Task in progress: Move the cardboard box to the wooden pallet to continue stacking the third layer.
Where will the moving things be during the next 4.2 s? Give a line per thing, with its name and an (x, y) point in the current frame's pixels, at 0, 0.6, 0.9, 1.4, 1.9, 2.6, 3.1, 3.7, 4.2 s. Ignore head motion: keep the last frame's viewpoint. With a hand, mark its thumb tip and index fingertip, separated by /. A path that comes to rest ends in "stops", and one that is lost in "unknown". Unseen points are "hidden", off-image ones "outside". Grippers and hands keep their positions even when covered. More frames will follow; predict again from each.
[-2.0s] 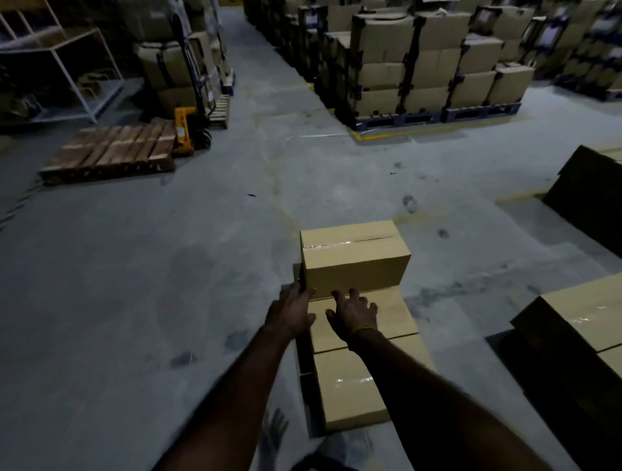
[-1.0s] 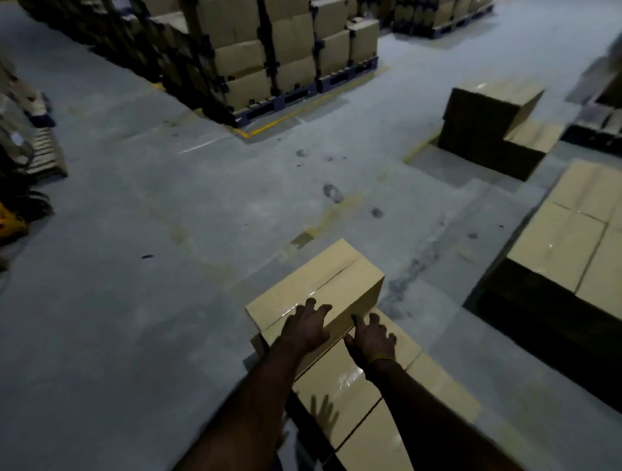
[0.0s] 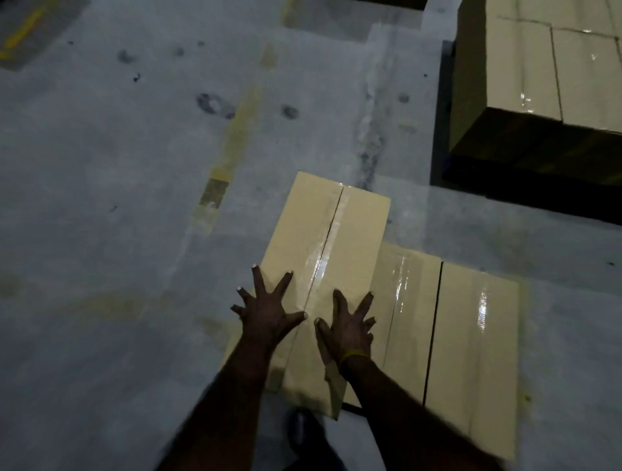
taped brown cardboard box: (313, 282) (354, 275) (508, 293) outside outside outside outside outside outside
left hand: (307, 314)/(287, 272) (356, 314)/(335, 285) (573, 384)/(512, 322) outside unknown
right hand: (321, 319)/(339, 290) (369, 315)/(386, 290) (596, 384)/(609, 335) outside unknown

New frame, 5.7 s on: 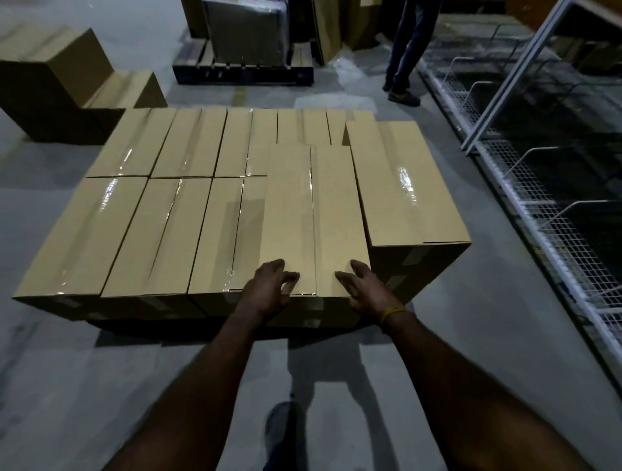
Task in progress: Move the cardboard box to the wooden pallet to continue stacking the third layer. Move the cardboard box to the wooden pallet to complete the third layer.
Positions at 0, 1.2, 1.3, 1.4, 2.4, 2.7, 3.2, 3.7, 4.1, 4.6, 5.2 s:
taped brown cardboard box: (313, 221) (314, 192) stops
left hand: (287, 293)/(295, 268) (293, 246)/(297, 229) (292, 245)/(296, 228) (292, 244)/(298, 227) (289, 393)/(286, 336) outside unknown
right hand: (354, 298)/(338, 270) (374, 256)/(370, 248) (376, 260)/(370, 252) (376, 259)/(370, 252) (324, 391)/(331, 333) outside unknown

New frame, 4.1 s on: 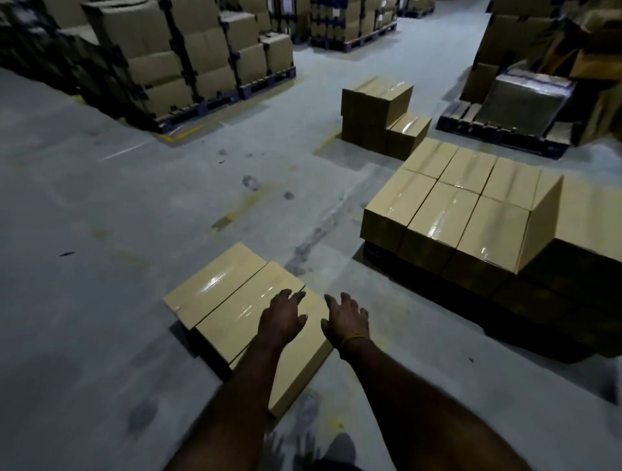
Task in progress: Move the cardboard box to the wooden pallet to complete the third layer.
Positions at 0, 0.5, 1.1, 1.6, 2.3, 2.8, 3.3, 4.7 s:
taped brown cardboard box: (296, 354) (296, 354) (296, 354) (296, 354) (294, 348) (314, 345) (379, 316) (483, 246)
left hand: (305, 315)/(301, 289) (289, 304)/(289, 284) (269, 315)/(275, 299) (273, 344)/(278, 329) (275, 354)/(278, 336) (300, 347)/(303, 333) (369, 321)/(369, 306) (482, 243)/(477, 235)
right hand: (324, 317)/(330, 293) (306, 304)/(316, 287) (279, 318)/(293, 309) (277, 354)/(294, 346) (282, 365)/(303, 360) (308, 356)/(323, 354) (380, 330)/(397, 326) (494, 250)/(509, 247)

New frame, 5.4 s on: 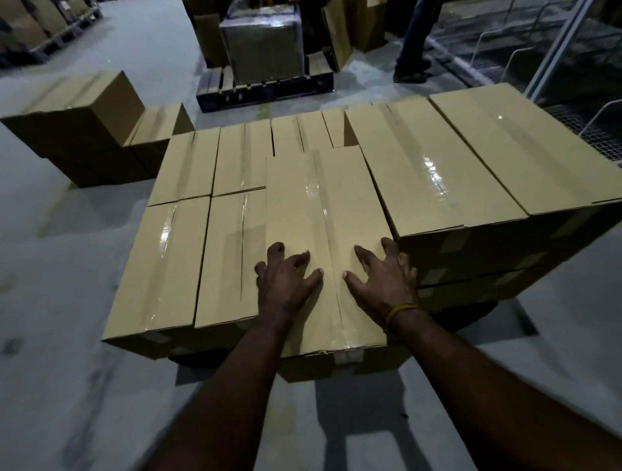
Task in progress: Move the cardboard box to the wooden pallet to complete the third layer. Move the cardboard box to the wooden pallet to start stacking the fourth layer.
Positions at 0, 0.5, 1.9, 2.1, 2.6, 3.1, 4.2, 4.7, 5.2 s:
taped brown cardboard box: (325, 243) (324, 242) (320, 188) (320, 184) (318, 183) (317, 183) (325, 198) stops
left hand: (319, 271)/(303, 253) (326, 293)/(309, 251) (308, 271)/(331, 238) (308, 264)/(330, 232) (309, 259)/(330, 228) (308, 257)/(330, 227) (204, 422)/(202, 361) outside outside
right hand: (344, 271)/(358, 245) (353, 345)/(342, 293) (398, 254)/(380, 235) (400, 246)/(383, 232) (407, 251)/(391, 239) (405, 251)/(392, 241) (214, 416)/(221, 363) outside outside

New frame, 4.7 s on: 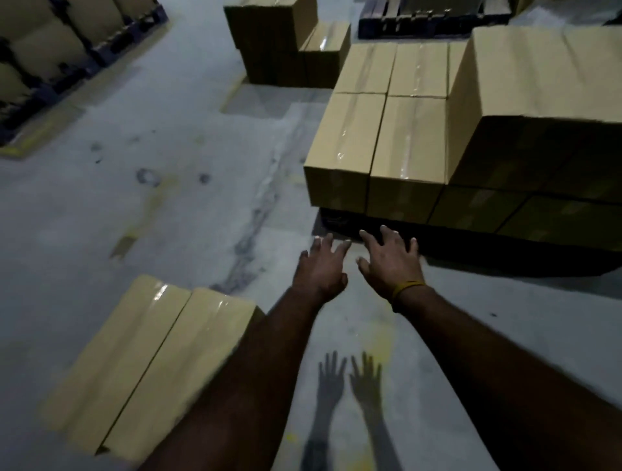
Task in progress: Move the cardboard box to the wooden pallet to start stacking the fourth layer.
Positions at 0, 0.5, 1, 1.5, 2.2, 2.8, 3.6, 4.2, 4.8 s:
taped brown cardboard box: (185, 369) (185, 369) (185, 369) (185, 369) (189, 379) (201, 393) (363, 325) (379, 203) (412, 133)
left hand: (342, 277)/(344, 240) (295, 374)/(297, 332) (206, 446)/(211, 396) (146, 409)/(153, 380) (157, 421)/(162, 390) (176, 433)/(179, 406) (342, 392)/(332, 349) (368, 241)/(358, 220) (408, 156)/(396, 145)
right hand: (359, 259)/(364, 231) (323, 375)/(332, 340) (221, 458)/(239, 415) (155, 422)/(172, 395) (163, 431)/(195, 405) (187, 440)/(211, 419) (364, 403)/(395, 366) (386, 245)/(407, 224) (420, 159)/(435, 147)

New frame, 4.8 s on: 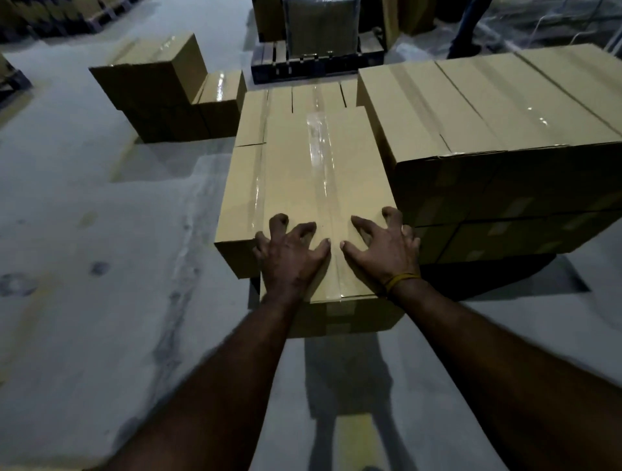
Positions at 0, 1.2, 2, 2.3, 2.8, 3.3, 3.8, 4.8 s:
taped brown cardboard box: (326, 202) (335, 152) (336, 133) (334, 127) (333, 124) stops
left hand: (329, 237)/(311, 222) (320, 228)/(326, 196) (312, 185)/(323, 182) (309, 177)/(321, 174) (309, 173)/(319, 169) (314, 196)/(317, 165) (300, 207)/(314, 166) (354, 188)/(353, 156)
right hand: (344, 238)/(356, 216) (385, 222)/(373, 190) (397, 183)/(384, 173) (398, 173)/(386, 164) (397, 166)/(389, 164) (403, 172)/(389, 153) (394, 165)/(390, 161) (399, 165)/(404, 157)

